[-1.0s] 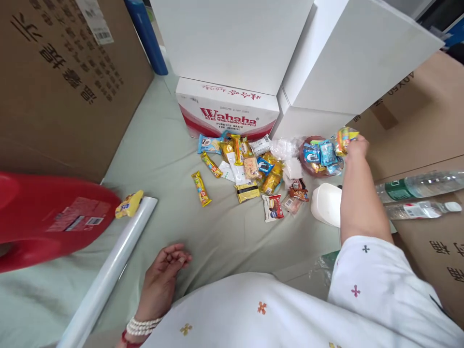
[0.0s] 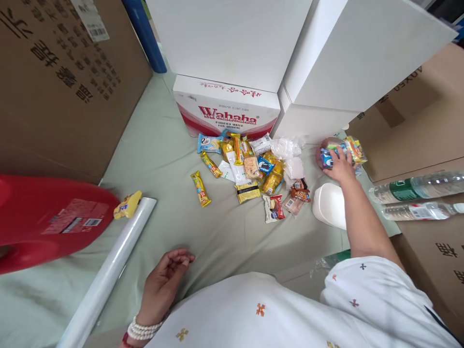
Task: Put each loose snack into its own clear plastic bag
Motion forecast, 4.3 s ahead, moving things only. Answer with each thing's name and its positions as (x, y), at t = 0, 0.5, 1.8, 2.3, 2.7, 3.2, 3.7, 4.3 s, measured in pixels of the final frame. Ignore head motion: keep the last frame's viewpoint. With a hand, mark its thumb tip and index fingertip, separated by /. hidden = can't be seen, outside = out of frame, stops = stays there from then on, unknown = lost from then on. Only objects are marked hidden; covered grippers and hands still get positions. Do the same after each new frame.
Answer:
plastic-wrapped yellow snack bundle: (355, 151) (366, 138) (355, 139) (355, 139) (355, 139) hidden hidden hidden
reddish bowl of blue snack packets: (336, 156) (346, 146) (342, 150) stops
bunch of yellow snack bars: (206, 178) (206, 178) (202, 171) (206, 191) stops
clear plastic wrap piece: (294, 169) (294, 169) (294, 169) (292, 170) (258, 200) (220, 220) (208, 225) (214, 214)
left hand: (191, 259)/(187, 253) (192, 253)/(187, 251) (175, 258)/(184, 256) (192, 242)/(197, 243) (213, 219)/(218, 212) (193, 225)/(193, 228) (204, 236)/(199, 238) (185, 233)/(187, 235)
right hand: (323, 169)/(329, 150) (333, 152)/(346, 134) (202, 176)/(210, 169) (295, 164)/(302, 166) (256, 199)/(254, 194) (249, 202)/(255, 203) (206, 225)/(213, 227) (251, 213)/(254, 214)

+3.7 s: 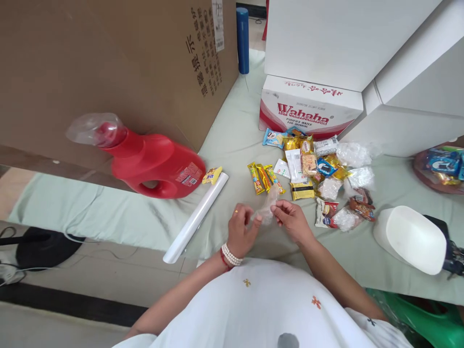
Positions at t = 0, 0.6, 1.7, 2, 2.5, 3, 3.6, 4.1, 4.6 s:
bunch of yellow snack bars: (265, 179) (265, 179) (265, 179) (265, 179) (265, 179) (255, 177) (283, 172) (287, 233) (271, 219)
clear plastic wrap piece: (267, 207) (273, 199) (254, 202) (258, 212) (277, 224) (263, 218) (269, 210) (262, 215) (266, 209)
left hand: (263, 215)/(258, 216) (252, 207)/(249, 209) (245, 205)/(244, 208) (243, 207)/(241, 211) (247, 231)/(255, 234) (247, 226)/(244, 211) (258, 229)/(248, 215) (240, 221)/(231, 210) (243, 233)/(261, 219)
right hand: (269, 206)/(271, 210) (309, 209)/(307, 212) (255, 215)/(256, 221) (265, 209)/(266, 213) (305, 160)/(299, 157) (261, 186)/(259, 173) (283, 188)/(283, 177) (295, 237)/(286, 232) (282, 222)/(274, 213)

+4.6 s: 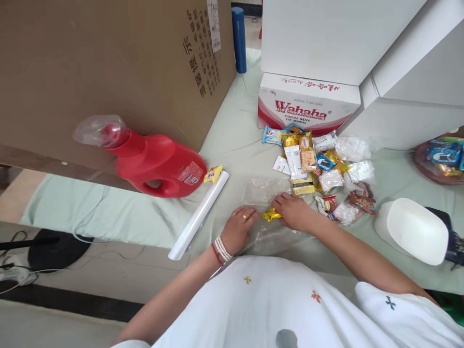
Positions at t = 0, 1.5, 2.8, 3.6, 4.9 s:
bunch of yellow snack bars: (272, 215) (275, 211) (277, 211) (260, 199) (392, 215)
clear plastic wrap piece: (267, 205) (269, 201) (277, 212) (261, 202) (392, 215)
left hand: (245, 228)/(262, 215) (251, 204)/(237, 189) (268, 210)/(264, 205) (254, 204)/(256, 194) (251, 218)/(252, 210)
right hand: (283, 217)/(275, 208) (277, 186)/(277, 173) (296, 212)/(298, 211) (264, 205)/(257, 199) (409, 223)/(415, 215)

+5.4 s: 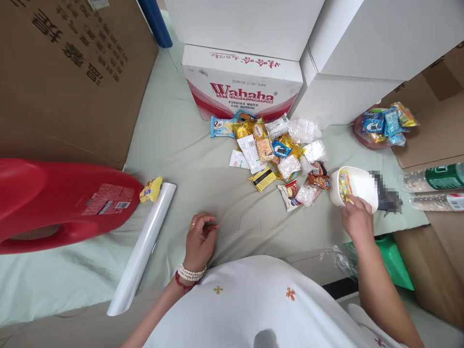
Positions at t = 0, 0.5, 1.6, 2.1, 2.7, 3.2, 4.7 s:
bunch of yellow snack bars: (344, 186) (338, 146) (335, 150) stops
clear plastic wrap piece: (344, 186) (338, 146) hidden hidden hidden hidden hidden
white plastic tub: (354, 189) (347, 147) (344, 151) stops
clear plastic wrap piece: (307, 194) (307, 194) (239, 208) (237, 207) (235, 203) (218, 209) (236, 211)
left hand: (215, 227)/(217, 220) (213, 229)/(215, 224) (225, 221)/(227, 226) (229, 215)/(229, 214) (206, 202)/(205, 206) (214, 217)/(221, 218) (232, 210)/(226, 203)
right hand: (345, 207)/(341, 203) (336, 162)/(333, 155) (259, 193)/(259, 188) (236, 214)/(244, 219) (266, 208)/(268, 212) (223, 221)/(223, 221) (246, 191)/(250, 192)

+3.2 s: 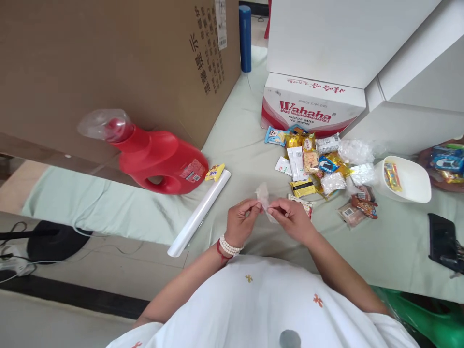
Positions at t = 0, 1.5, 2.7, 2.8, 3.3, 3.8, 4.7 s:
clear plastic wrap piece: (264, 199) (276, 207) (271, 203) (273, 201) (271, 207) (274, 214) (273, 223)
left hand: (262, 204)/(265, 208) (274, 204)/(267, 198) (269, 202)/(263, 206) (272, 209)/(265, 211) (264, 213)/(258, 216) (269, 178)/(271, 173) (272, 205)/(271, 205)
right hand: (269, 209)/(266, 210) (294, 190)/(294, 193) (282, 201)/(283, 206) (286, 199)/(287, 204) (277, 218)/(279, 220) (289, 219)/(290, 225) (275, 200)/(275, 207)

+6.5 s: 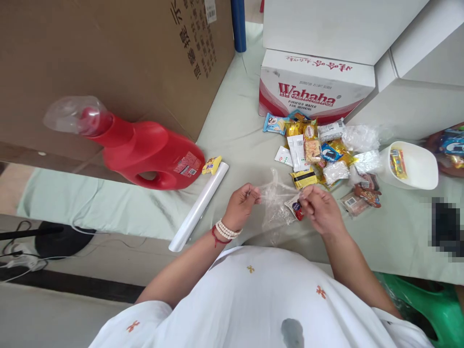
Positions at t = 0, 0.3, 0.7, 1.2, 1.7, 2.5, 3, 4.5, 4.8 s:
clear plastic wrap piece: (276, 203) (280, 199) (273, 200) (283, 214) (294, 201) (262, 185) (258, 183) (259, 186) (259, 201)
left hand: (263, 188)/(259, 199) (262, 193)/(260, 202) (231, 173)/(241, 194) (284, 198)/(273, 203) (255, 197)/(247, 204) (240, 185)/(235, 192) (261, 200)/(258, 186) (248, 201)/(257, 200) (234, 221)/(240, 221)
right hand: (301, 192)/(303, 199) (290, 197)/(290, 201) (301, 186)/(304, 191) (295, 210)/(297, 211) (320, 184)/(322, 186) (302, 199)/(299, 201) (274, 190)/(272, 193) (287, 200)/(280, 201) (308, 226)/(298, 225)

